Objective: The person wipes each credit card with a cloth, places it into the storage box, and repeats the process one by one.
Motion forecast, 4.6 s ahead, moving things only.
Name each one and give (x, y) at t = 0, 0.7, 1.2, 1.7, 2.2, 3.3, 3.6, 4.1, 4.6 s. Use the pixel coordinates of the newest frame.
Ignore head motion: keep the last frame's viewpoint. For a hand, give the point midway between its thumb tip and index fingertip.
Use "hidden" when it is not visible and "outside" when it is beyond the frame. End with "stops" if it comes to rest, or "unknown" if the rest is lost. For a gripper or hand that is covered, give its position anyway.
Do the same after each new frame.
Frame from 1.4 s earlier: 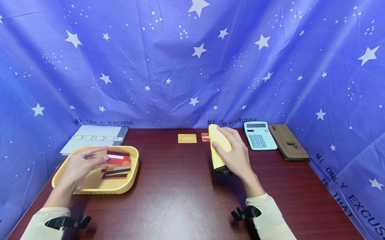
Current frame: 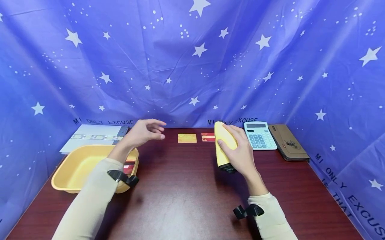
yellow credit card: (187, 138) (187, 138) (188, 138) (188, 138) (188, 137) (191, 127) (189, 131) (190, 139) (189, 139)
folded yellow cloth: (224, 145) (227, 144) (227, 145) (227, 145) (226, 145) (224, 146) (222, 146) (215, 149) (212, 150)
left hand: (167, 131) (183, 131) (185, 137) (185, 139) (184, 138) (186, 128) (183, 133) (183, 141) (183, 140)
right hand: (224, 133) (227, 132) (227, 132) (227, 133) (226, 133) (224, 134) (222, 134) (215, 138) (211, 140)

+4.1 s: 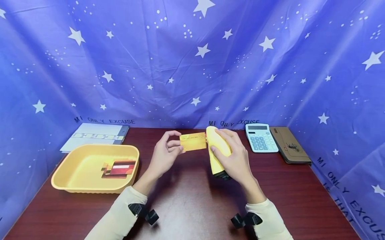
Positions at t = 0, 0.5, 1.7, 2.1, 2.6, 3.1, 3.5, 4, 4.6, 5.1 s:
folded yellow cloth: (217, 151) (214, 152) (208, 155) (203, 158) (201, 159) (211, 153) (217, 150) stops
left hand: (184, 142) (185, 141) (189, 144) (191, 145) (191, 145) (189, 144) (186, 141) (185, 141) (184, 141) (180, 140)
right hand: (217, 139) (213, 141) (206, 146) (200, 149) (199, 150) (209, 143) (217, 139) stops

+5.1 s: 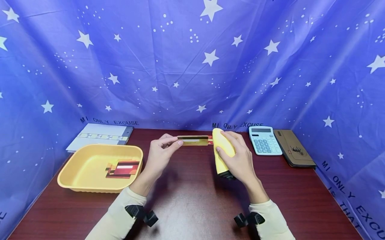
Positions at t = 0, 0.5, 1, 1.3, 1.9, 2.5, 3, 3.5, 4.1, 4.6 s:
yellow credit card: (193, 141) (194, 141) (194, 141) (195, 142) (196, 143) (195, 144) (193, 148) (195, 147) (198, 147) (200, 147)
folded yellow cloth: (223, 152) (222, 152) (222, 152) (219, 152) (216, 155) (213, 156) (206, 160) (204, 162) (216, 154) (222, 152)
left hand: (184, 141) (184, 139) (185, 138) (187, 139) (189, 141) (191, 142) (195, 145) (195, 145) (193, 145) (191, 143)
right hand: (222, 141) (222, 141) (222, 140) (219, 141) (215, 144) (211, 146) (204, 151) (200, 153) (214, 144) (221, 141)

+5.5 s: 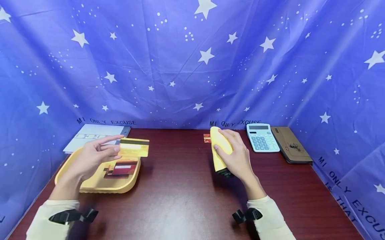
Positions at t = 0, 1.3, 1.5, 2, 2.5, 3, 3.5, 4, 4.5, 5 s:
yellow credit card: (134, 147) (123, 167) stops
red credit card: (208, 138) (208, 138) (208, 138) (208, 138) (208, 138) (212, 137) (212, 137) (210, 138) (207, 140) (196, 138)
folded yellow cloth: (220, 150) (222, 150) (222, 149) (231, 145) (238, 143) (240, 142) (241, 142) (242, 142) (239, 143) (236, 143)
left hand: (123, 144) (108, 159) (113, 153) (167, 140) (201, 143) (208, 138) (210, 138) (207, 140) (203, 139) (195, 139)
right hand: (219, 139) (221, 138) (222, 138) (232, 134) (240, 131) (243, 130) (243, 130) (243, 129) (240, 130) (237, 131)

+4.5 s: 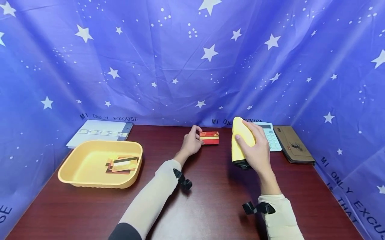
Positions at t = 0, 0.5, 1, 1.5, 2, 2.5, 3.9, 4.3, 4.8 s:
red credit card: (209, 138) (201, 136) (187, 134) (188, 136) (190, 138) (190, 140) (187, 142) (192, 144) (195, 143)
folded yellow cloth: (241, 141) (238, 141) (232, 143) (222, 147) (213, 151) (211, 152) (201, 158) (209, 153) (216, 149)
left hand: (205, 137) (197, 136) (182, 135) (182, 137) (184, 138) (187, 140) (192, 143) (191, 144) (189, 141)
right hand: (243, 128) (239, 129) (233, 131) (221, 136) (212, 141) (209, 142) (199, 149) (208, 142) (217, 138)

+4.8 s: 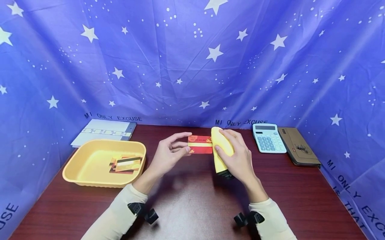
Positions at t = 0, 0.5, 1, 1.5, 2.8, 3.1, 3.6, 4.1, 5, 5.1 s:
red credit card: (201, 145) (198, 142) (197, 144) (196, 141) (192, 139) (192, 139) (195, 141) (195, 142) (191, 146) (191, 145)
folded yellow cloth: (221, 151) (224, 149) (225, 149) (225, 149) (224, 150) (222, 150) (218, 152) (214, 154) (205, 160) (204, 160)
left hand: (193, 142) (189, 141) (188, 142) (187, 140) (183, 134) (184, 136) (186, 138) (189, 139) (194, 143) (194, 143)
right hand: (221, 139) (224, 138) (225, 138) (225, 138) (223, 138) (221, 139) (217, 141) (212, 143) (202, 151) (201, 151)

